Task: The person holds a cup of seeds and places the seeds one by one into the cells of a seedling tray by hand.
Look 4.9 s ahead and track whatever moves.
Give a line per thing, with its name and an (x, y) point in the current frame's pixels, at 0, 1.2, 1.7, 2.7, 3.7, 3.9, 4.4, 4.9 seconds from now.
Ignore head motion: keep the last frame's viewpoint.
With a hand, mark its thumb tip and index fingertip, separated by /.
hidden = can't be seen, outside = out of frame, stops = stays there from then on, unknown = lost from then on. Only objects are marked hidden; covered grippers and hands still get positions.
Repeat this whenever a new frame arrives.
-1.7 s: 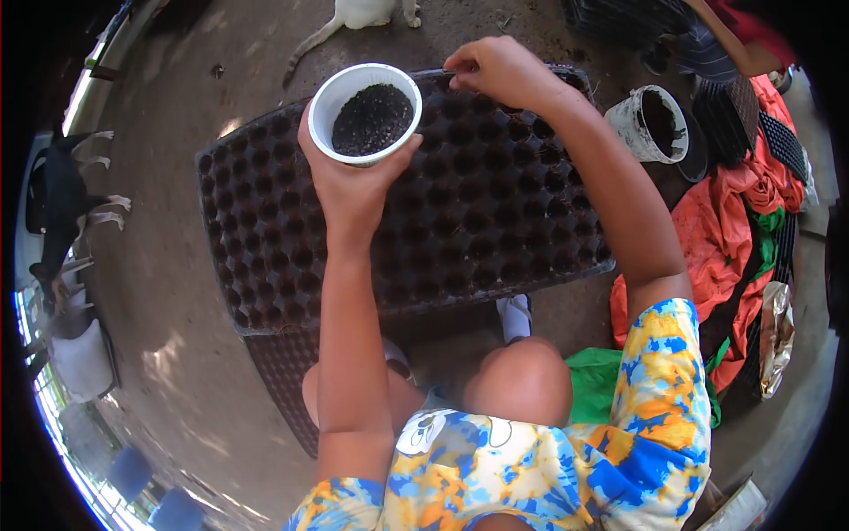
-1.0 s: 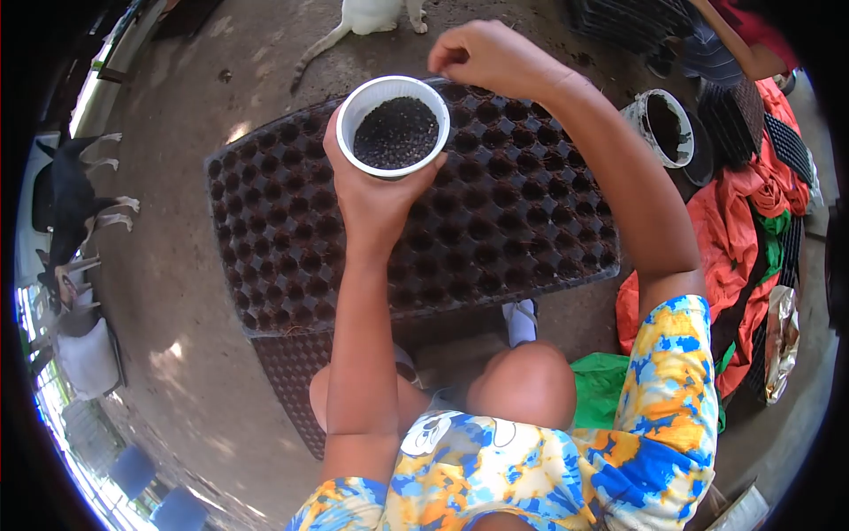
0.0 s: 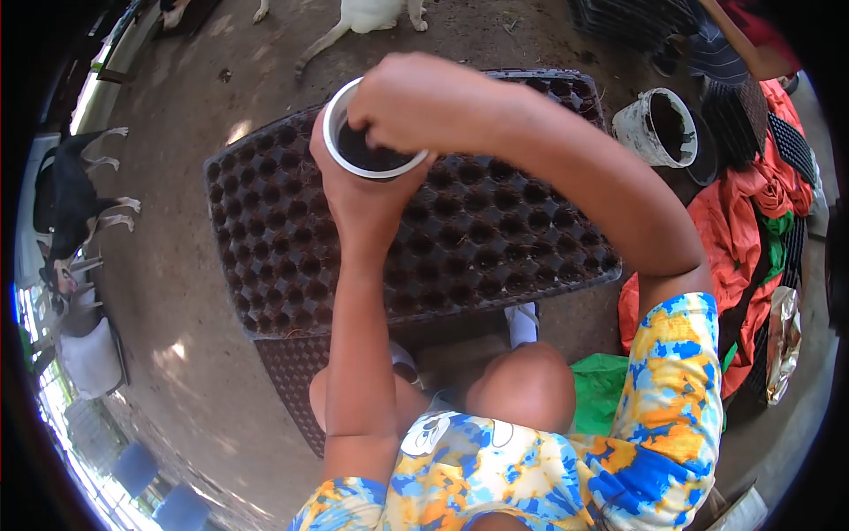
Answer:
white plastic cup of seeds: (367, 139) (336, 127) (365, 139) (328, 126) (332, 127) (335, 125) (334, 125) (345, 123)
left hand: (433, 155)/(336, 99) (396, 140)/(299, 112) (436, 155)/(338, 99) (383, 137)/(295, 115) (398, 144)/(298, 110) (392, 140)/(297, 111) (394, 140)/(299, 109) (408, 145)/(309, 104)
right hand: (380, 127)/(374, 119) (432, 116)/(422, 106) (378, 140)/(365, 128) (440, 142)/(426, 133) (422, 143)/(413, 133) (442, 167)/(430, 158) (441, 171)/(426, 158) (440, 178)/(423, 166)

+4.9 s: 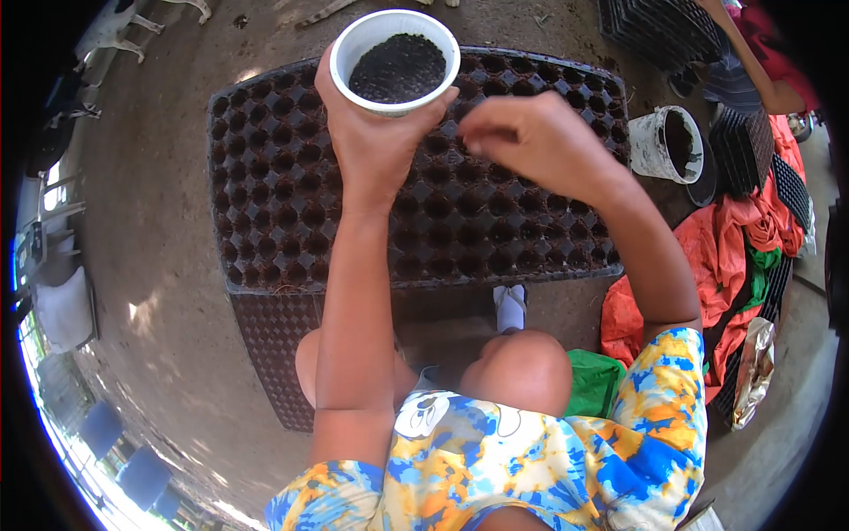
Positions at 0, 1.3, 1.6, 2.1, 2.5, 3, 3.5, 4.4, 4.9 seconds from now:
white plastic cup of seeds: (394, 62) (401, 65) (422, 70) (422, 82) (373, 94) (421, 119) (375, 69) (363, 63) (362, 62)
left hand: (456, 99)/(358, 37) (461, 96)/(367, 38) (477, 114)/(392, 41) (477, 125)/(382, 49) (443, 136)/(320, 56) (494, 161)/(408, 59) (439, 116)/(314, 39) (435, 108)/(302, 37) (434, 102)/(305, 27)
right hand: (481, 138)/(465, 123) (480, 178)/(475, 169) (488, 132)/(479, 119) (491, 127)/(483, 119) (495, 160)/(483, 144) (434, 122)/(414, 108) (491, 197)/(479, 186) (487, 208)/(477, 204) (480, 241)/(469, 233)

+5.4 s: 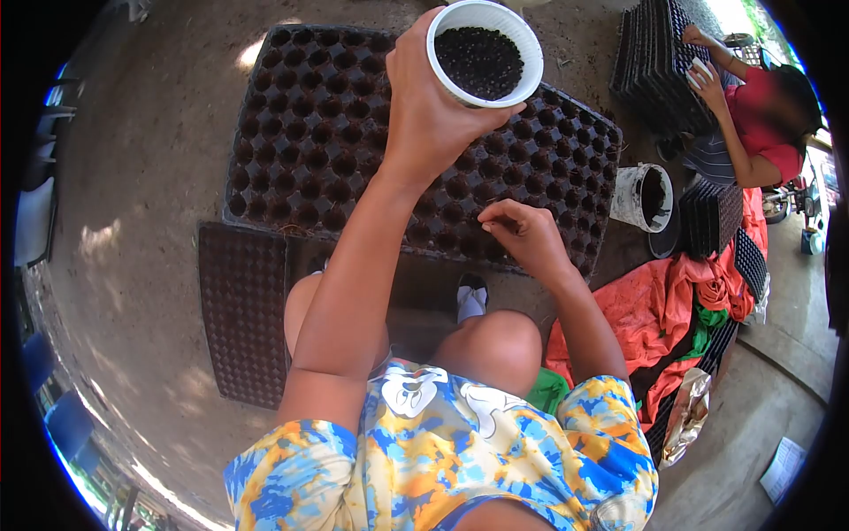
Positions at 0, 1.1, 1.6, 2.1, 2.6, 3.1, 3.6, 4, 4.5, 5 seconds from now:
white plastic cup of seeds: (484, 54) (502, 94) (480, 62) (482, 60) (482, 61) (480, 59) (487, 64) (483, 69) (479, 125) (462, 131)
left hand: (520, 99)/(467, 7) (527, 143)/(501, 53) (511, 111)/(447, 11) (511, 109)/(447, 10) (511, 113)/(448, 11) (508, 110)/(445, 12) (518, 112)/(453, 11) (520, 132)/(455, 27) (516, 197)/(449, 60) (500, 193)/(464, 85)
right hand: (489, 226)/(484, 216) (517, 106)/(511, 94) (484, 250)/(477, 241) (465, 252)/(465, 242) (475, 250)/(477, 245) (475, 249)/(478, 246) (502, 228)/(498, 221) (577, 292)/(580, 282) (575, 312)/(578, 301) (473, 158)/(460, 145)

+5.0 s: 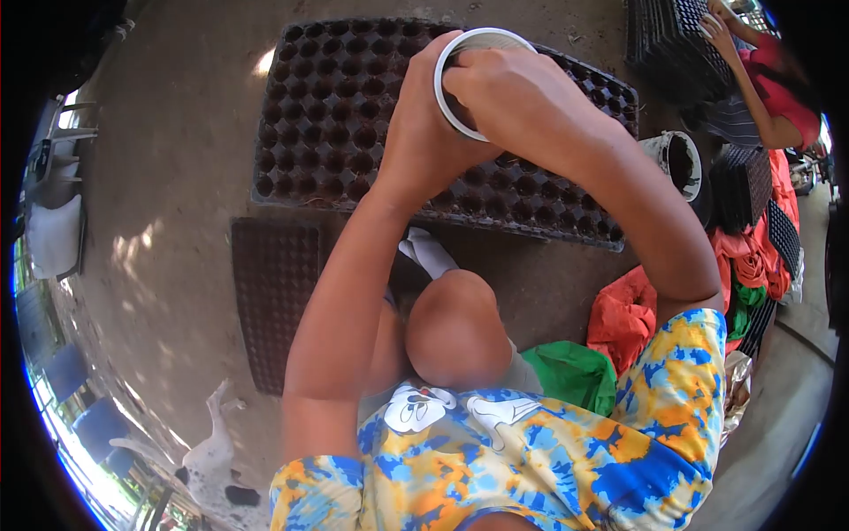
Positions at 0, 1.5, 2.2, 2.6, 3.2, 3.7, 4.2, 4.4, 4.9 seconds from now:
white plastic cup of seeds: (464, 80) (450, 33) (451, 34) (471, 70) (435, 37) (435, 38) (456, 65) (443, 46) (421, 37)
left hand: (511, 138)/(459, 37) (480, 76)/(415, 2) (478, 76)/(418, 3) (505, 107)/(467, 24) (461, 77)/(405, 8) (461, 78)/(405, 8) (491, 101)/(453, 23) (469, 86)/(416, 14) (450, 76)/(398, 10)
right hand: (479, 105)/(466, 95) (484, 176)/(484, 166) (495, 158)/(492, 146) (469, 69)/(469, 60) (484, 152)/(477, 142) (488, 147)/(481, 134) (457, 72)/(453, 65) (475, 59)/(470, 52) (497, 126)/(488, 117)

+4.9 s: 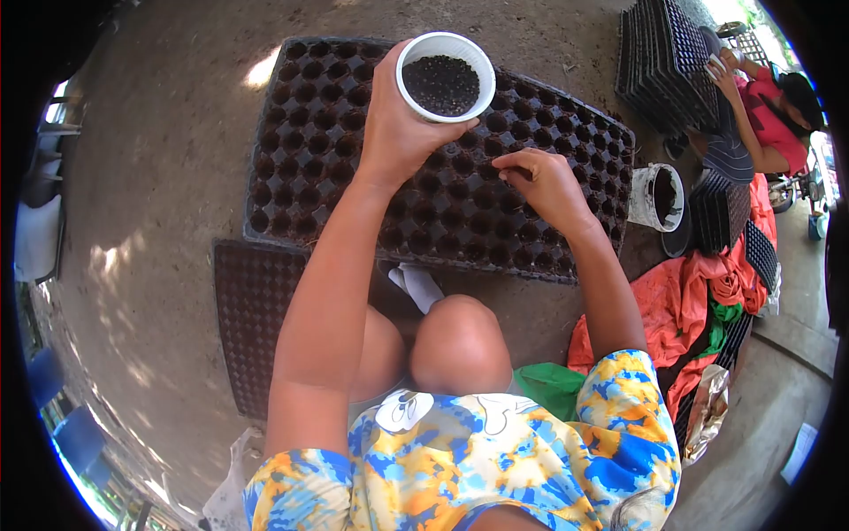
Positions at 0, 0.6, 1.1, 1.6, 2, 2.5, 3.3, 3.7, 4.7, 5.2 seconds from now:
white plastic cup of seeds: (446, 78) (450, 81) (449, 81) (451, 83) (452, 84) (475, 103) (454, 80) (467, 90) (463, 92) (432, 73)
right hand: (506, 174)/(498, 163) (511, 138)/(500, 125) (507, 131)/(503, 126) (490, 172)/(488, 168) (512, 114)/(510, 106) (479, 95)/(472, 83) (505, 118)/(501, 109) (496, 81)/(488, 69) (472, 109)/(467, 97) (503, 70)/(502, 63)

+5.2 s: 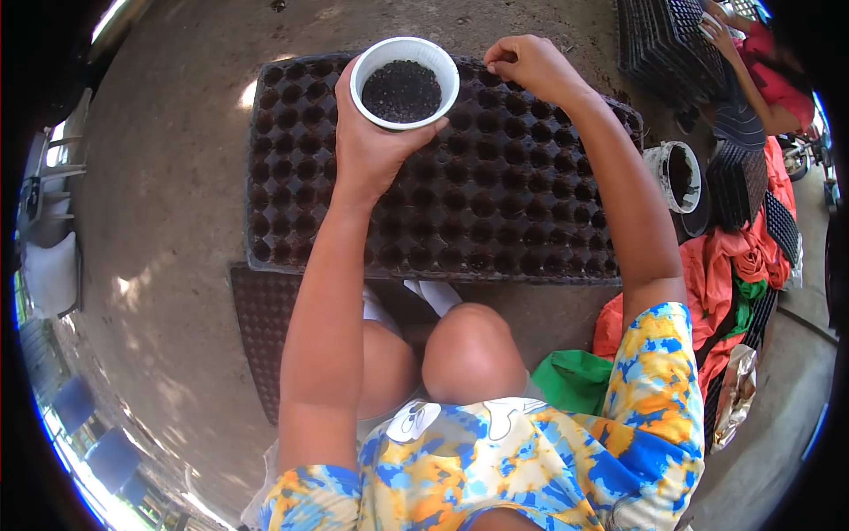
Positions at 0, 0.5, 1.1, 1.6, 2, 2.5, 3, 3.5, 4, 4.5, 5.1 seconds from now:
white plastic cup of seeds: (405, 84) (405, 82) (403, 81) (397, 81) (387, 77) (377, 79) (373, 79) (374, 78) (403, 92) (377, 83) (378, 82)
left hand: (445, 124)/(375, 57) (446, 123)/(375, 54) (444, 122)/(371, 54) (440, 121)/(366, 53) (433, 118)/(356, 52) (424, 118)/(346, 52) (423, 117)/(343, 52) (423, 116)/(344, 52) (456, 134)/(388, 54) (424, 121)/(348, 56) (424, 121)/(347, 54)
right hand: (488, 65)/(486, 57) (492, 64)/(492, 59) (493, 66)/(489, 62) (489, 69)/(491, 65) (465, 64)/(462, 60) (463, 64)/(457, 61) (464, 69)/(458, 59) (470, 64)/(459, 55) (421, 107)/(409, 101) (457, 80)/(458, 73) (461, 84)/(463, 78)

